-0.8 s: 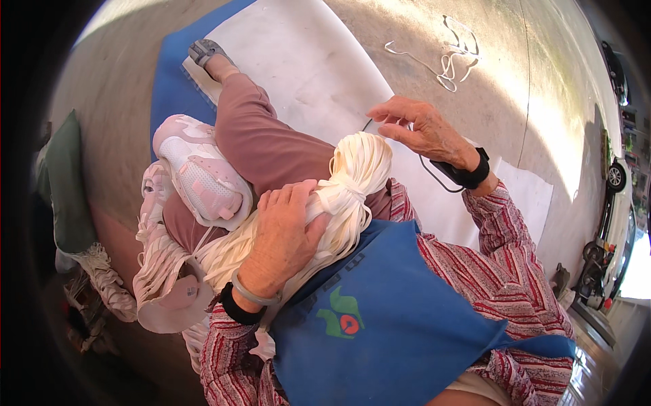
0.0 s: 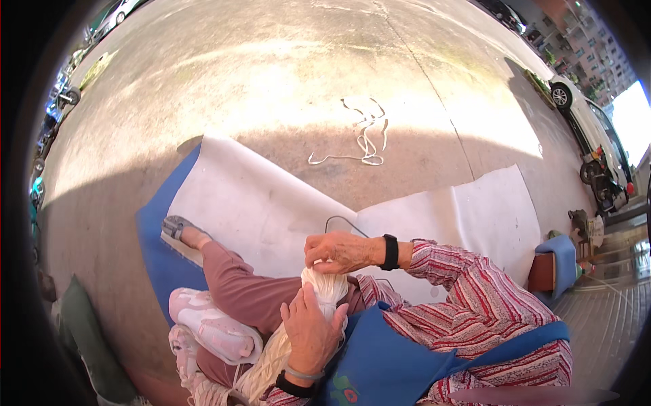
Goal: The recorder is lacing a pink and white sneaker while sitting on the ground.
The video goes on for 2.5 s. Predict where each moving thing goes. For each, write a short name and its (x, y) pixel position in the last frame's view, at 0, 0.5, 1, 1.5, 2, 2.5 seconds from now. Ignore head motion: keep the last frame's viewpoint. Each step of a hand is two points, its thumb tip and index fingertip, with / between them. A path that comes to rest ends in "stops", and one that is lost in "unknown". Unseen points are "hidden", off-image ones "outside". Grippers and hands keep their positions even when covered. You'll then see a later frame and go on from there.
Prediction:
single white shoelace: hidden (347, 192) (423, 75) (224, 366) (229, 350) (231, 352)
bundle of cream-white shoelaces: (293, 330) (310, 304) (290, 342) (299, 358) stops
left hand: (341, 310)/(308, 284) (335, 306)/(307, 279) (337, 298)/(306, 281) (177, 359)/(189, 322) (187, 400)/(183, 391) (215, 379)/(221, 366)
right hand: (319, 269)/(315, 269) (380, 120)/(374, 122) (511, 29)/(506, 28) (220, 373)/(225, 377) (241, 283)/(245, 289) (226, 250)/(230, 247)

